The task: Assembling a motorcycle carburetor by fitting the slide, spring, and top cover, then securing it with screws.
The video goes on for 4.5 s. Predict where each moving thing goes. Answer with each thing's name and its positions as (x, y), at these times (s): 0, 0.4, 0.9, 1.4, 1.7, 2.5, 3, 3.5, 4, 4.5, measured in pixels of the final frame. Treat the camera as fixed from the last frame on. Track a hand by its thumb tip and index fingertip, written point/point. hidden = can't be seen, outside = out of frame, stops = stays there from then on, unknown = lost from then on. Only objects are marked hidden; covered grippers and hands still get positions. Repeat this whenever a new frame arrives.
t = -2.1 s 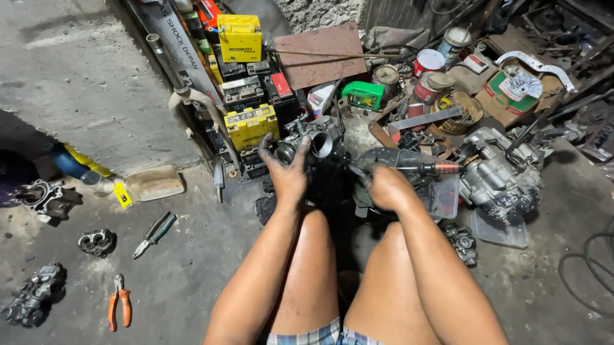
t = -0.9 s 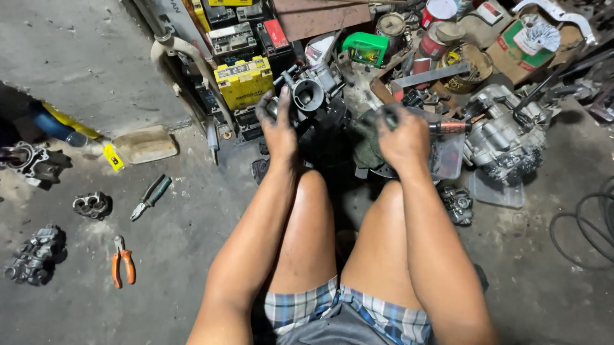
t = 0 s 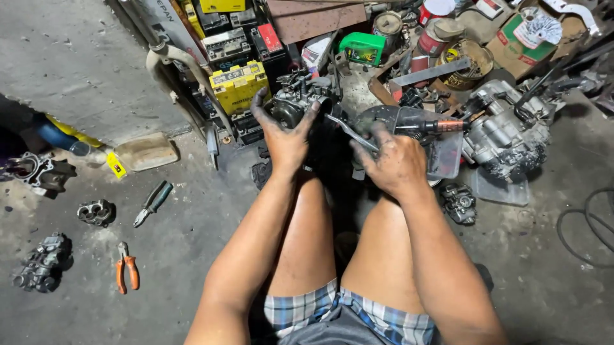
silver motorcycle carburetor: (300, 102) (304, 98) (302, 99) (300, 99) (301, 96) (295, 89) (291, 90) (299, 94) (303, 95) (301, 99)
long thin dark green cleaning brush: (352, 133) (353, 125) (348, 132) (348, 127) (346, 125) (334, 112) (352, 106) (347, 105) (344, 96) (346, 96)
left hand: (316, 104)/(260, 89) (320, 105)/(264, 85) (318, 105)/(256, 88) (315, 104)/(256, 88) (303, 100)/(250, 93) (264, 96)/(258, 102) (260, 97)/(258, 103) (273, 97)/(271, 98) (278, 97)/(268, 96) (292, 100)/(269, 94)
right hand: (356, 145)/(369, 137) (369, 138)/(372, 138) (360, 143)/(364, 131) (363, 140)/(366, 136) (363, 134)/(364, 135) (344, 133)/(346, 129) (349, 110)/(354, 108) (355, 115)/(359, 102) (358, 117)/(362, 112) (363, 119)/(365, 116)

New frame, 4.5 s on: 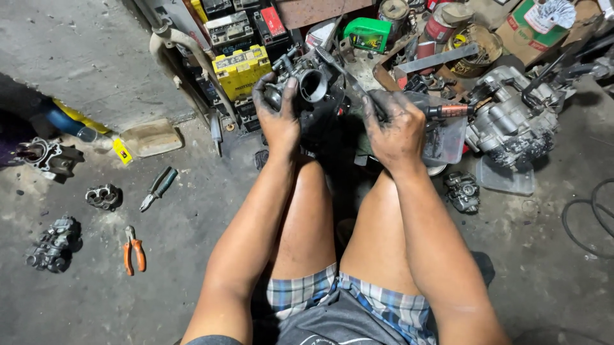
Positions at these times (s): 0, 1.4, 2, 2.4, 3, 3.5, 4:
silver motorcycle carburetor: (303, 80) (299, 85) (301, 88) (308, 82) (325, 73) (335, 82) (345, 92)
long thin dark green cleaning brush: (347, 77) (376, 78) (385, 85) (379, 55) (377, 58) (375, 59) (382, 65)
left hand: (293, 81)/(271, 75) (274, 93)/(263, 73) (290, 96)/(256, 67) (293, 95)/(263, 66) (328, 103)/(292, 63) (324, 99)/(307, 64) (340, 108)/(320, 71)
right hand: (364, 100)/(367, 97) (396, 97)/(398, 94) (404, 99)/(410, 93) (366, 90)/(361, 91) (349, 88)/(357, 71) (361, 86)/(363, 75) (374, 96)/(380, 79)

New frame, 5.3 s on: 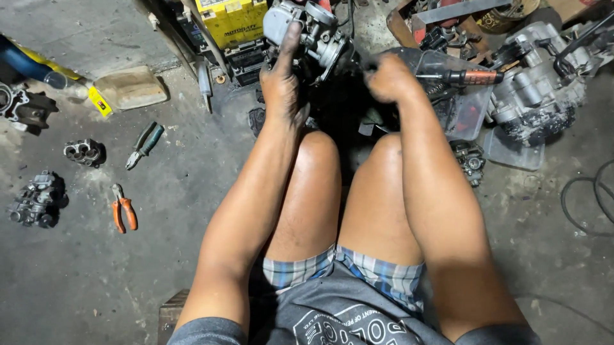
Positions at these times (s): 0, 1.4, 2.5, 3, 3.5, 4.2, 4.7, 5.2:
silver motorcycle carburetor: (309, 43) (360, 54) (354, 58) (381, 62) (396, 46) (391, 74) (389, 79) (396, 76)
black and orange impact screwdriver: (474, 78) (481, 74) (478, 76) (481, 70) (474, 72) (471, 72) (455, 71) (445, 77)
long steel screwdriver bit: (429, 76) (429, 76) (419, 87) (439, 69) (465, 44) (460, 46) (445, 41) (445, 26)
left hand: (297, 34)/(262, 67) (368, 56)/(338, 35) (362, 51)/(338, 40) (391, 56)/(360, 33) (407, 29)/(380, 34) (403, 60)/(361, 41) (408, 75)/(370, 40) (423, 12)/(424, 18)
right hand: (365, 76)/(364, 65) (455, 90)/(446, 85) (441, 97)/(437, 95) (458, 83)/(461, 67) (455, 59)/(470, 51) (449, 66)/(463, 57) (440, 62)/(445, 50) (441, 35)/(433, 41)

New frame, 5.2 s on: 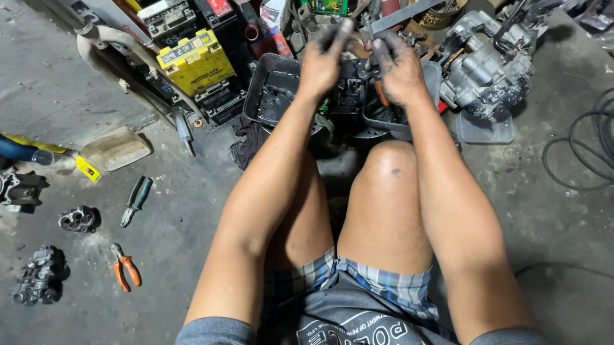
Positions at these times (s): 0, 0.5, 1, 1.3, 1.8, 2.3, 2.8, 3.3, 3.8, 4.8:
black and orange impact screwdriver: (380, 77) (345, 64) (321, 75) (332, 83) (347, 67) (372, 38) (368, 41) (364, 51) (360, 55) (381, 46)
long steel screwdriver bit: (370, 34) (328, 40) (302, 45) (299, 67) (261, 35) (313, 46) (306, 52) (303, 47) (320, 50) (356, 7)
left hand: (348, 27)/(355, 31) (316, 29)/(325, 34) (285, 23)/(292, 24) (264, 23)/(268, 20) (271, 22)/(267, 9) (314, 49)/(311, 42) (306, 52)/(303, 47) (293, 42)/(295, 45) (325, 46)/(321, 48) (356, 94)/(317, 62)
right hand: (373, 42)/(368, 49) (331, 54)/(340, 42) (313, 66)/(317, 58) (305, 81)/(317, 63) (327, 73)/(334, 47) (364, 50)/(363, 22) (363, 54)/(361, 27) (360, 63)/(353, 36) (346, 66)/(352, 40) (366, 49)/(385, 24)

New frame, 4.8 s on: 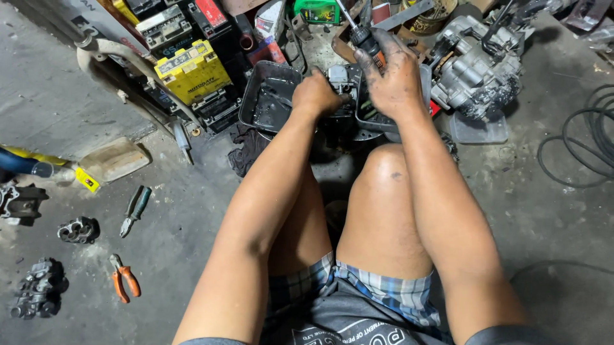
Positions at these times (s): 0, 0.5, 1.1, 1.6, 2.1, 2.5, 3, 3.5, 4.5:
silver motorcycle carburetor: (338, 89) (338, 89) (333, 73) (313, 45) (292, 52) (281, 67) (265, 79) (235, 66) (281, 100)
black and orange impact screwdriver: (371, 50) (371, 51) (380, 48) (383, 53) (366, 49) (357, 60) (348, 65) (352, 74) (374, 91)
long steel screwdriver bit: (345, 13) (345, 15) (359, 12) (377, 11) (360, 7) (343, 18) (327, 26) (320, 34) (332, 68)
left hand: (350, 98)/(311, 68) (350, 95)/(314, 77) (344, 68)/(302, 59) (323, 49)/(273, 38) (317, 54)/(284, 31) (303, 68)/(286, 38) (297, 76)/(274, 49) (291, 61)/(255, 37) (299, 74)/(293, 80)
right hand: (357, 53)/(374, 29) (357, 55)/(376, 32) (366, 49)/(385, 28) (350, 49)/(364, 46) (336, 60)/(349, 39) (329, 76)/(342, 47) (322, 85)/(332, 52) (328, 78)/(333, 47) (358, 97)/(359, 77)

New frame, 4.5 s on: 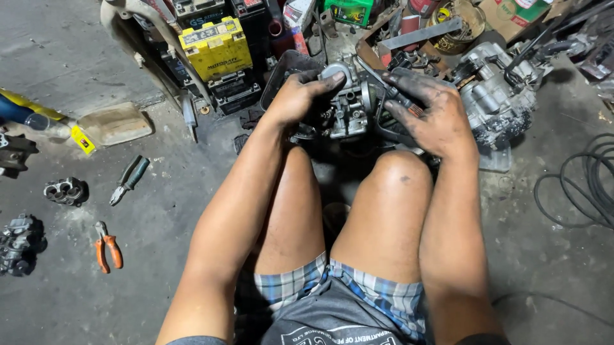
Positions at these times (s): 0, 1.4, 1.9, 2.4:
silver motorcycle carburetor: (342, 99) (337, 129) (348, 126) (356, 133)
black and orange impact screwdriver: (411, 103) (455, 102) (431, 76) (414, 59)
long steel screwdriver bit: (372, 73) (394, 83) stops
left hand: (335, 72)/(324, 76) (345, 107)/(343, 111) (353, 107)/(323, 111) (369, 113)/(355, 105)
right hand: (393, 106)/(398, 86) (440, 108)/(445, 83) unknown

